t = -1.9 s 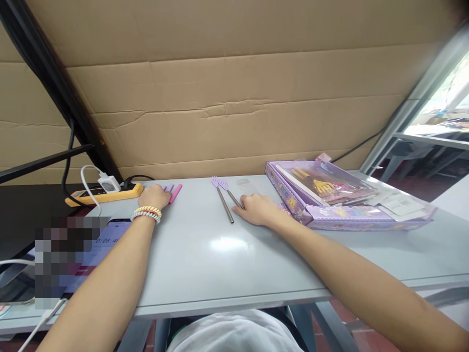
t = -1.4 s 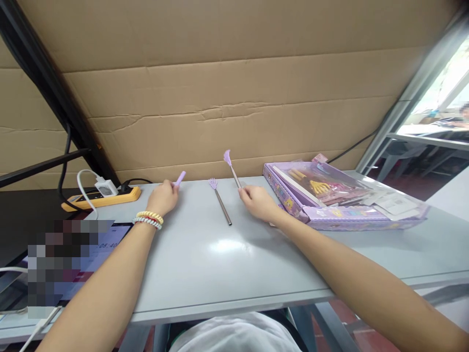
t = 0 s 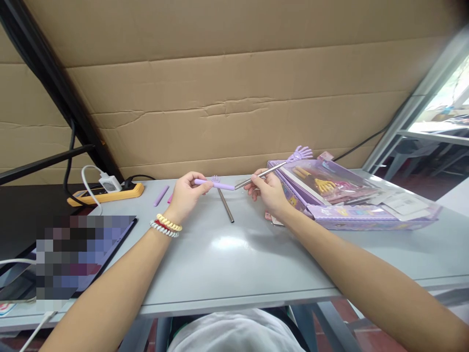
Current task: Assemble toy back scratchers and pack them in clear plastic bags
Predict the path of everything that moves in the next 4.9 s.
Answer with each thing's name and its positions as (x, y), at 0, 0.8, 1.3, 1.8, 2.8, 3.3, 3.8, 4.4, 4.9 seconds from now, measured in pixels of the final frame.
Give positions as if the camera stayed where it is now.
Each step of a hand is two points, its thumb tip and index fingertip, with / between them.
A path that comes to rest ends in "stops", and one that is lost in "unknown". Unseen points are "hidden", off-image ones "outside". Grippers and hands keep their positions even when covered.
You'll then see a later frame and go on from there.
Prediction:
metal back scratcher with purple claw: (274, 168) (269, 176) (265, 176) (264, 177) (266, 176) (266, 176) (266, 177) (273, 181) (274, 181)
purple handle sleeve: (214, 184) (217, 193) (217, 194) (220, 198) (222, 197) (223, 193) (221, 199) (227, 195) (231, 198)
left hand: (214, 184)/(206, 182) (224, 192)/(217, 204) (221, 195)/(220, 199) (223, 195)/(213, 211) (224, 195)/(215, 209) (223, 194)/(220, 200) (228, 201)/(224, 207) (225, 198)/(223, 204) (233, 198)/(227, 209)
right hand: (250, 175)/(256, 176) (249, 177)/(249, 181) (249, 179)/(249, 183) (248, 184)/(246, 185) (248, 183)/(247, 185) (247, 178)/(247, 185) (244, 183)/(245, 188) (258, 178)/(248, 177) (257, 179)/(248, 181)

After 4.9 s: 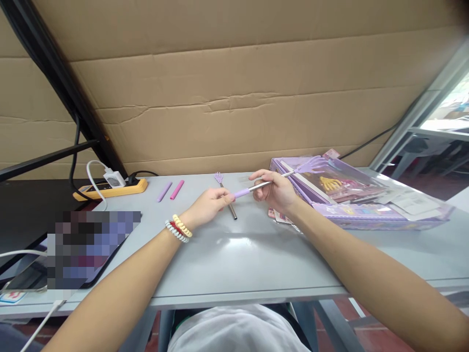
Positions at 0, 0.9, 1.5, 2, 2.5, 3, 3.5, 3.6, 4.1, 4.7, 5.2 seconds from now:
metal back scratcher with purple claw: (278, 178) (274, 183) (268, 181) (242, 194) (230, 197) (231, 199) stops
purple handle sleeve: (234, 195) (232, 194) (226, 188) (202, 189) (196, 189) (201, 194) (206, 197) (207, 197) (209, 193) (210, 196) (211, 196)
left hand: (237, 195)/(230, 205) (239, 196)/(231, 208) (229, 193)/(218, 198) (204, 189)/(197, 198) (191, 192)/(189, 197) (190, 197)/(191, 202) (194, 200)/(193, 203) (195, 201)/(195, 204) (203, 196)/(198, 201) stops
right hand: (261, 176)/(252, 178) (265, 178)/(258, 179) (258, 173)/(252, 182) (241, 203)/(241, 188) (241, 205)/(235, 203) (240, 209)/(238, 206) (240, 210)/(239, 209) (241, 209)/(240, 209) (242, 204)/(238, 202) stops

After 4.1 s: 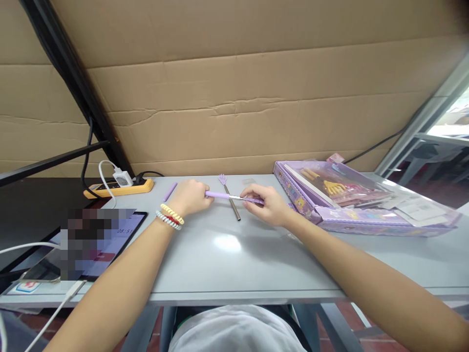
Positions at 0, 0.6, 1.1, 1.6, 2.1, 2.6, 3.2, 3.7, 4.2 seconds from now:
metal back scratcher with purple claw: (239, 198) (237, 202) (237, 200) (236, 203) (236, 207) (237, 209) (236, 207) (221, 193) (231, 194)
purple handle sleeve: (213, 195) (214, 198) (215, 198) (215, 200) (217, 202) (220, 207) (228, 206) (209, 197) (218, 199)
clear plastic bag: (256, 193) (256, 193) (256, 193) (256, 193) (256, 193) (256, 193) (256, 193) (256, 193) (250, 208)
left hand: (207, 198)/(202, 202) (205, 200)/(203, 203) (206, 200)/(203, 203) (211, 201)/(206, 206) (209, 201)/(206, 204) (211, 208)/(207, 208) (228, 208)/(223, 212) (214, 197)/(209, 203) (224, 200)/(220, 205)
right hand: (245, 206)/(241, 204) (243, 206)/(236, 206) (244, 206)/(238, 205) (243, 210)/(235, 207) (238, 209)/(243, 221) (243, 212)/(247, 222) (241, 207)/(245, 216) (260, 201)/(264, 205) (245, 202)/(247, 201)

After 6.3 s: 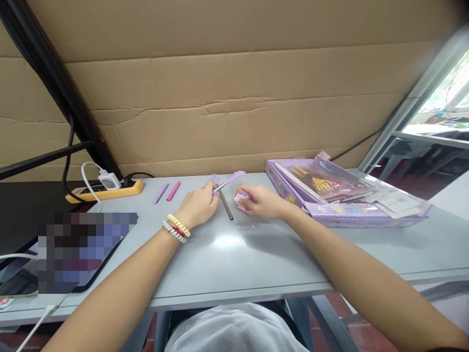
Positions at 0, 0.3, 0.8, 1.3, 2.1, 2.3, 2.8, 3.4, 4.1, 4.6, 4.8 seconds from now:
metal back scratcher with purple claw: (224, 184) (228, 182) (216, 174) (200, 171) (215, 182) (212, 190) (210, 205) (213, 205) (209, 194) (211, 204) (211, 204)
purple handle sleeve: hidden hidden hidden (219, 195) (216, 213) (212, 216) (215, 228) (217, 227) (218, 231) (217, 229) (212, 229)
pink label card: (243, 199) (238, 200) (234, 202) (237, 202) (236, 203) (236, 202) (239, 200) (242, 202) (231, 201) (246, 205) (246, 205)
left hand: (214, 194)/(216, 191) (218, 193)/(220, 188) (216, 187)/(216, 181) (212, 179)/(208, 176) (221, 185)/(220, 187) (216, 192)/(210, 178) (210, 205)/(209, 209) (214, 196)/(214, 202) (231, 211)/(222, 210) (217, 203)/(207, 212) (213, 205)/(207, 213)
right hand: (240, 201)/(240, 204) (238, 205)/(235, 204) (233, 207)/(241, 209) (230, 214)/(241, 210) (238, 200)/(243, 207) (240, 201)/(238, 204) (242, 201)/(232, 198) (240, 200)/(240, 197) (234, 201)/(240, 196) (262, 196)/(262, 193) (258, 196)/(260, 190)

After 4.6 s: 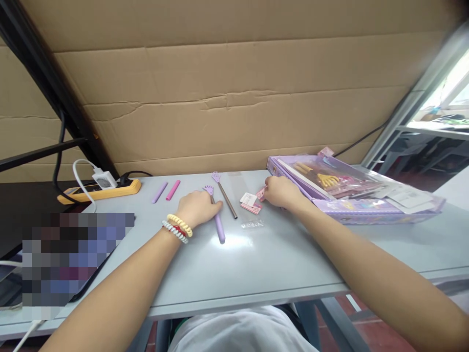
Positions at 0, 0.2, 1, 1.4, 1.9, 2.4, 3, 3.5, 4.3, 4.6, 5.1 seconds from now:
metal back scratcher with purple claw: (213, 202) (213, 203) (229, 185) (249, 154) (253, 157) (253, 162) (255, 165) (253, 166) (230, 184) (233, 198) (233, 187)
purple handle sleeve: (220, 229) (214, 229) (175, 190) (136, 167) (127, 168) (130, 172) (123, 170) (122, 173) (167, 187) (186, 202) (181, 188)
left hand: (219, 202)/(208, 211) (215, 204)/(209, 212) (218, 185)/(216, 190) (162, 166)/(168, 167) (150, 167)/(159, 165) (156, 172)/(154, 172) (152, 166)/(149, 169) (153, 169)/(149, 178) (206, 184)/(203, 192) (226, 198)/(223, 202) (228, 188)/(226, 189)
right hand: (266, 194)/(265, 191) (262, 194)/(262, 188) (248, 177)/(260, 194) (335, 143)/(338, 164) (356, 144)/(356, 151) (355, 142)/(346, 144) (366, 139)/(347, 141) (345, 144)/(339, 146) (257, 177)/(249, 178) (241, 197)/(232, 193) (245, 184)/(246, 189)

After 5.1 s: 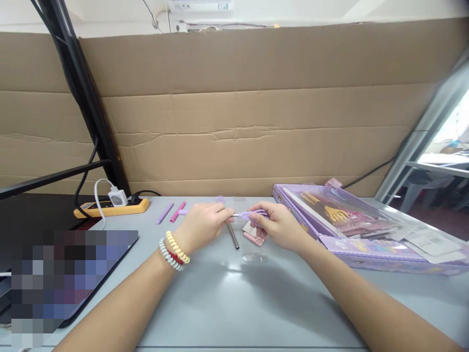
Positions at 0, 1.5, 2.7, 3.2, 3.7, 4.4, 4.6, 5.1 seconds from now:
metal back scratcher with purple claw: (236, 215) (258, 181) (263, 182) (257, 183) (237, 214) (238, 222) stops
purple handle sleeve: (186, 212) (138, 184) (131, 186) (143, 188) (192, 217) (189, 229) (191, 226) (192, 222)
left hand: (231, 216)/(230, 216) (165, 185)/(165, 183) (161, 185)/(159, 187) (176, 186)/(171, 189) (232, 216)/(219, 219) (238, 227)/(232, 227) (236, 223)/(232, 225) (234, 223)/(231, 223)
right hand: (248, 213)/(249, 218) (415, 171)/(366, 173) (363, 177)/(369, 180) (342, 174)/(343, 178) (253, 225)/(254, 213) (250, 224)/(254, 226) (253, 221)/(254, 222) (252, 228)/(253, 228)

